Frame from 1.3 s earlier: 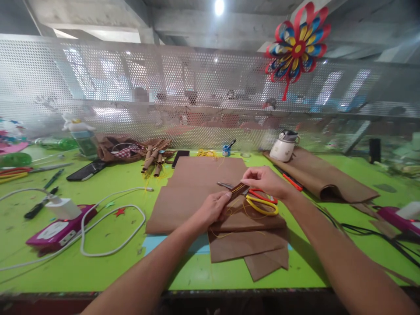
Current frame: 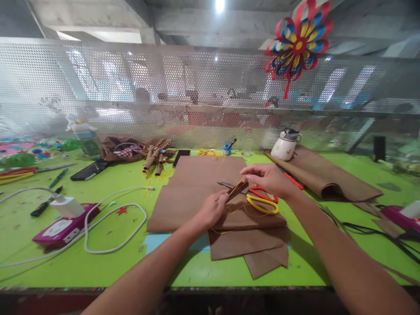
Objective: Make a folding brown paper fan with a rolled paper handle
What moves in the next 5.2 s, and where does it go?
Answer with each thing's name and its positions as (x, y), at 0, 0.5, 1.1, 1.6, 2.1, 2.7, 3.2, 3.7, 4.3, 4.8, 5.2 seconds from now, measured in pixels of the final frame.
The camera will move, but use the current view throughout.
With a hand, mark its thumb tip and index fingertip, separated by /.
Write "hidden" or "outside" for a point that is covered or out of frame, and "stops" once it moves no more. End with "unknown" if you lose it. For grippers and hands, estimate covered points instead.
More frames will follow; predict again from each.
folded brown paper fan with yellow string: (235, 191) (236, 192) (234, 189) (234, 190) (238, 193) (222, 181) (212, 171) (207, 175) (192, 170) (195, 167) (198, 174)
left hand: (228, 194)/(236, 200) (232, 194)/(237, 198) (228, 195)/(235, 191) (230, 192)/(233, 200) (233, 194)/(234, 205) (220, 183)/(226, 188) (212, 176)/(217, 175) (209, 177)/(214, 177) (194, 171)/(197, 169) (198, 169)/(199, 167) (201, 175)/(203, 174)
right hand: (246, 178)/(240, 176) (247, 178)/(241, 176) (248, 177)/(243, 177) (249, 178)/(247, 181) (249, 180)/(247, 182) (240, 174)/(235, 175) (221, 195)/(214, 194) unknown

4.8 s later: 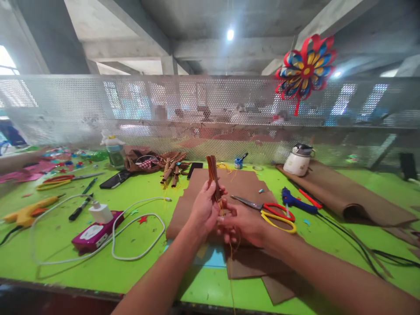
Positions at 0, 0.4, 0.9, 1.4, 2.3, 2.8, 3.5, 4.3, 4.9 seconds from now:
folded brown paper fan with yellow string: (214, 180) (217, 186) (231, 187) (236, 197) (237, 198) (227, 199) (218, 198) stops
left hand: (217, 182)/(218, 180) (219, 188)/(220, 187) (235, 193)/(234, 193) (243, 199)/(240, 196) (242, 203)/(247, 201) (232, 205)/(236, 201) (222, 201)/(225, 200) stops
right hand: (218, 218)/(215, 213) (220, 247)/(220, 262) (231, 182)/(231, 164) (239, 175)/(234, 174) (241, 178)/(236, 177) (241, 178)/(237, 179) (267, 192)/(262, 190) (269, 202)/(265, 198) (273, 188)/(270, 191)

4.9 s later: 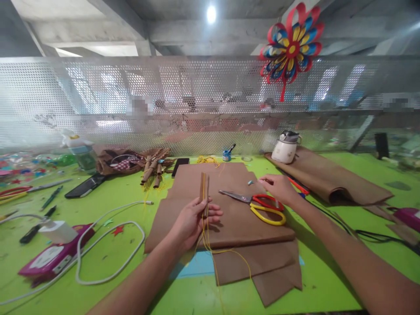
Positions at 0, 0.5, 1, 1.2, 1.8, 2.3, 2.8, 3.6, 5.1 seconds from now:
folded brown paper fan with yellow string: (204, 197) (206, 196) (205, 199) (205, 199) (210, 200) (211, 200) (212, 200) (212, 201) (215, 201)
blue hot glue gun: (299, 192) (299, 192) (277, 180) (247, 176) (225, 188) (224, 189) (227, 186) (234, 181) (243, 170)
left hand: (208, 202)/(211, 200) (210, 202)/(212, 201) (209, 204)/(212, 203) (209, 204)/(212, 204) (215, 206)/(217, 207) (216, 205)/(218, 207) (217, 206)/(219, 206) (217, 207)/(220, 207) (217, 208)/(221, 209)
right hand: (261, 181)/(258, 184) (283, 183)/(279, 182) (282, 183)/(280, 182) (270, 176)/(262, 177) (245, 196)/(244, 210) (246, 195)/(245, 208) (246, 194)/(247, 207) (247, 188)/(250, 202) (252, 180)/(252, 194)

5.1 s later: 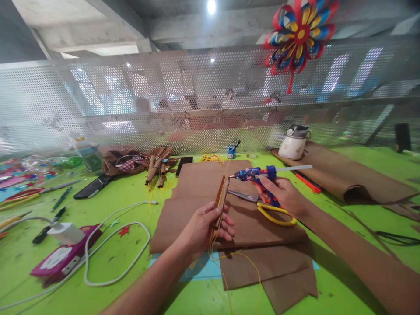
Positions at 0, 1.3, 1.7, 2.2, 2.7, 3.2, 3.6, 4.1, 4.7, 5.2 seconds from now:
folded brown paper fan with yellow string: (220, 201) (219, 202) (219, 202) (219, 202) (219, 201) (220, 202) (221, 202) (221, 201) (219, 199) (212, 195)
blue hot glue gun: (259, 177) (253, 186) (251, 189) (256, 181) (255, 180) (256, 179) (260, 176) (260, 176) (269, 176) (245, 199)
right hand: (260, 179)/(260, 193) (256, 188)/(257, 203) (256, 192)/(259, 207) (260, 184)/(264, 200) (260, 183)/(262, 198) (259, 183)/(259, 196) (262, 177)/(258, 190) (261, 178)/(254, 187) (266, 186)/(264, 184) (250, 207)/(250, 212)

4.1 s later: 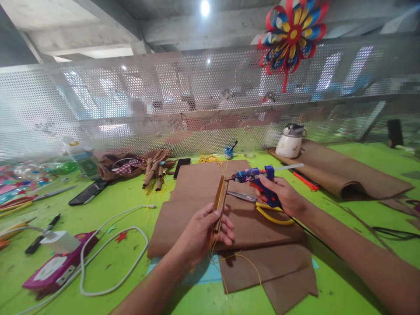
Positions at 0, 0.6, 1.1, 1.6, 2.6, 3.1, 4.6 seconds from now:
folded brown paper fan with yellow string: (219, 203) (217, 201) (210, 198) (212, 198) (216, 202) (220, 204) (227, 209)
blue hot glue gun: (257, 177) (266, 177) (237, 203) (238, 198) (266, 175) (269, 189) (269, 189)
left hand: (222, 211)/(228, 211) (222, 210)/(226, 210) (215, 206)/(220, 206) (217, 210)/(222, 206) (220, 213)/(225, 209) (222, 215)/(228, 212) (226, 210)/(231, 219)
right hand: (259, 179)/(252, 188) (264, 186)/(261, 185) (248, 208)/(249, 213) (247, 198)/(248, 210) (263, 178)/(267, 181) (253, 179)/(251, 171) (227, 196)/(226, 184)

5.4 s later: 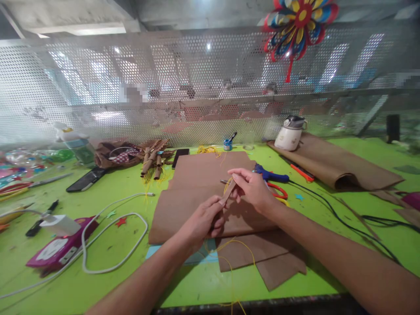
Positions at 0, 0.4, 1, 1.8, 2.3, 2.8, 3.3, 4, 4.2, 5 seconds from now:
folded brown paper fan with yellow string: (225, 198) (224, 198) (224, 198) (224, 197) (224, 196) (226, 200) (223, 197) (224, 199) (220, 197) (198, 186)
left hand: (226, 201)/(226, 209) (226, 200)/(226, 209) (225, 200)/(226, 208) (224, 203)/(228, 207) (226, 201)/(228, 206) (226, 205)/(227, 210) (223, 199)/(229, 204) (228, 203)/(229, 203) (223, 199)/(226, 199) (198, 183)/(199, 181)
right hand: (232, 175)/(228, 174) (223, 188)/(226, 167) (228, 180)/(227, 169) (228, 183)/(227, 172) (224, 190)/(226, 170) (234, 176)/(230, 172) (224, 185)/(225, 171) (223, 187)/(221, 169) (224, 182)/(222, 166) (218, 202)/(216, 191)

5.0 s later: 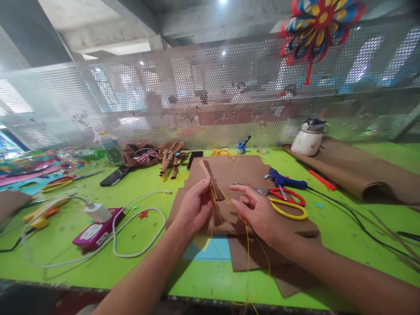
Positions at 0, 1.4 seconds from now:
folded brown paper fan with yellow string: (213, 185) (222, 196)
left hand: (213, 183)/(214, 180) (221, 190)/(226, 195)
right hand: (232, 201)/(230, 190) (289, 183)/(287, 182)

